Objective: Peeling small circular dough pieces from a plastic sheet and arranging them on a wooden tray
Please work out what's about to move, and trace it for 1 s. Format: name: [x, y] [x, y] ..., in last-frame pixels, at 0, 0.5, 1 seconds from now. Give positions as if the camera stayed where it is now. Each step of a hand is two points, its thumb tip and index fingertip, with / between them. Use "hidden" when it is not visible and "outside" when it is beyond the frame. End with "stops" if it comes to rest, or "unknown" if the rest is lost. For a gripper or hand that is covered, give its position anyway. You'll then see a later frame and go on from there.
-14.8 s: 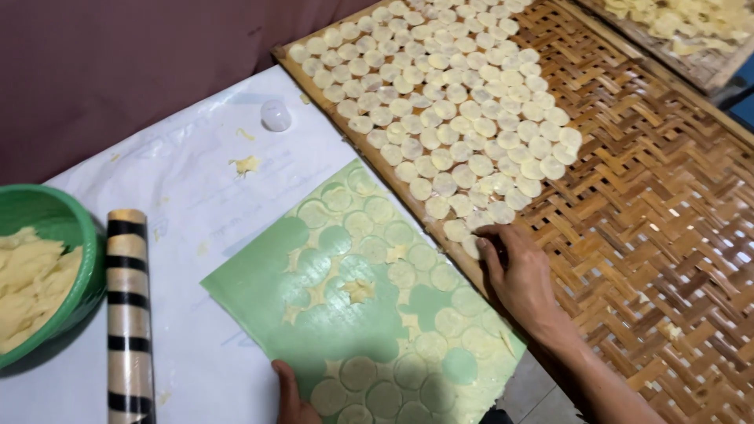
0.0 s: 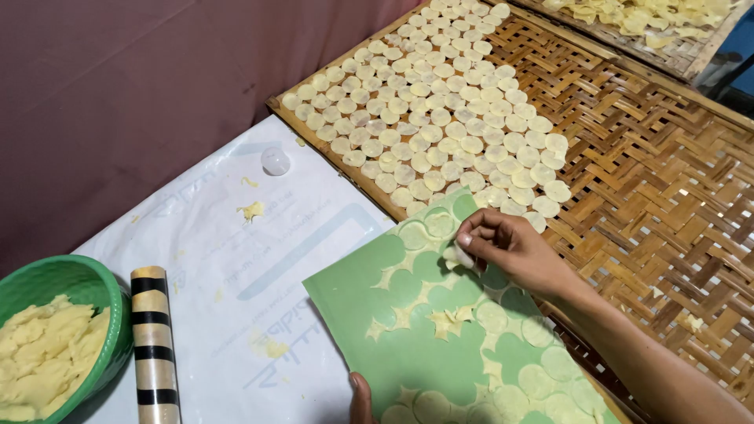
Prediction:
thin dough scrap: [457, 256] [457, 259] [386, 339]
right hand: [464, 243]/[460, 239] [465, 243]/[462, 238] [392, 328]/[390, 331]

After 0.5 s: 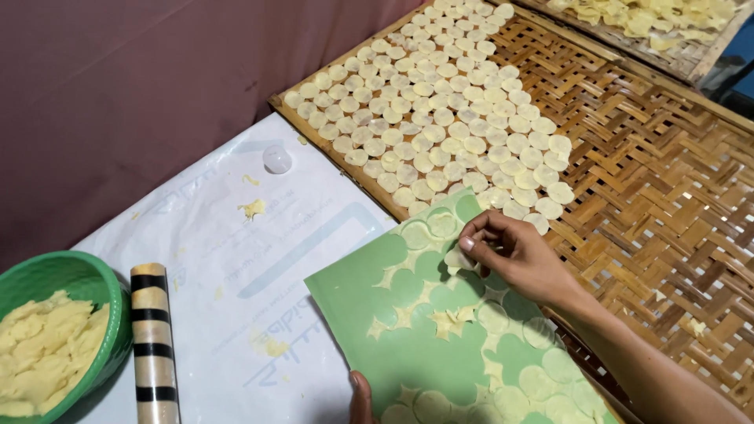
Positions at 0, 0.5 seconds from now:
thin dough scrap: [457, 259] [386, 339]
right hand: [465, 243]/[462, 238] [392, 329]/[389, 332]

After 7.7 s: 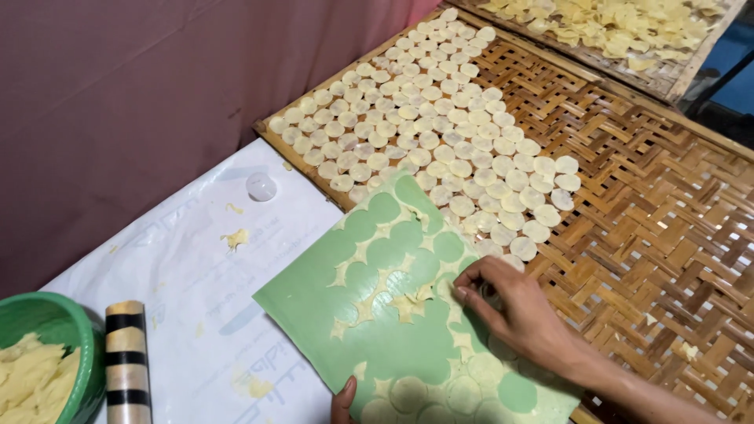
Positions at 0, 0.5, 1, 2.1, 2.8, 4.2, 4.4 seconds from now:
green plastic sheet with cut dough: hidden hidden [426, 304] [415, 237] [419, 244] [385, 225] [393, 230]
round dough piece: hidden [510, 189] [540, 154] [526, 92] stops
round dough piece: hidden hidden hidden [488, 191] [533, 137] [490, 92] [490, 92]
round dough piece: hidden hidden hidden hidden hidden [454, 224] [471, 216]
right hand: [461, 294]/[461, 289] [523, 191]/[524, 185] [541, 149]/[542, 143] [495, 223]/[497, 218] [542, 147]/[546, 153] [458, 237]/[460, 230] [463, 234]/[463, 244]

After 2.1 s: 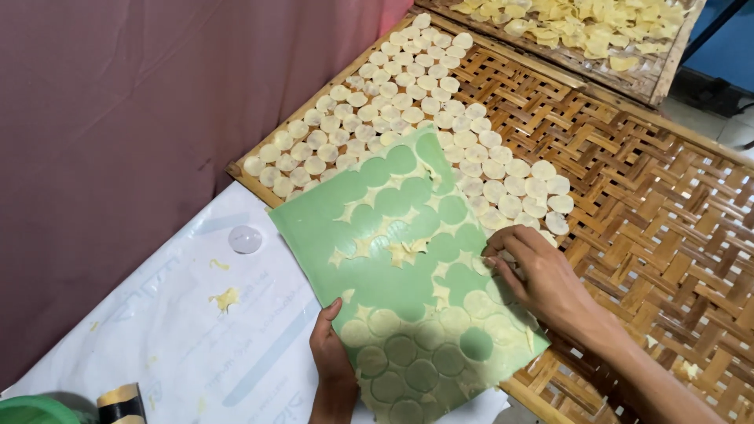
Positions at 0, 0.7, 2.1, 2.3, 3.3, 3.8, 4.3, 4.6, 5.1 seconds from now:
green plastic sheet with cut dough: [406, 277] [411, 282] [374, 266] [383, 270] [394, 279] [394, 266] [383, 271] [382, 272] [391, 269]
round dough piece: [488, 264] [525, 171] [481, 149] [481, 149] [481, 149] [481, 149] [481, 149] [481, 149] hidden
round dough piece: hidden hidden [450, 281] [468, 274] [511, 149] [471, 132] [471, 132] [471, 132] hidden
round dough piece: [384, 323] [384, 323] [384, 323] [384, 323] [384, 323] [384, 323] [357, 315] [368, 300] [458, 129]
left hand: [334, 305]/[356, 293] [335, 309]/[357, 294] [316, 303]/[340, 283] [317, 307]/[343, 289] [325, 307]/[347, 290] [316, 301]/[345, 288] [312, 305]/[345, 284] [310, 304]/[340, 284] [317, 308]/[342, 289]
right hand: [490, 261]/[491, 254] [531, 166]/[535, 170] [453, 282]/[454, 271] [458, 281]/[458, 287] [516, 144]/[517, 146] [438, 230]/[430, 226] [375, 315]/[370, 305] [384, 292]/[381, 290] [462, 122]/[461, 122]

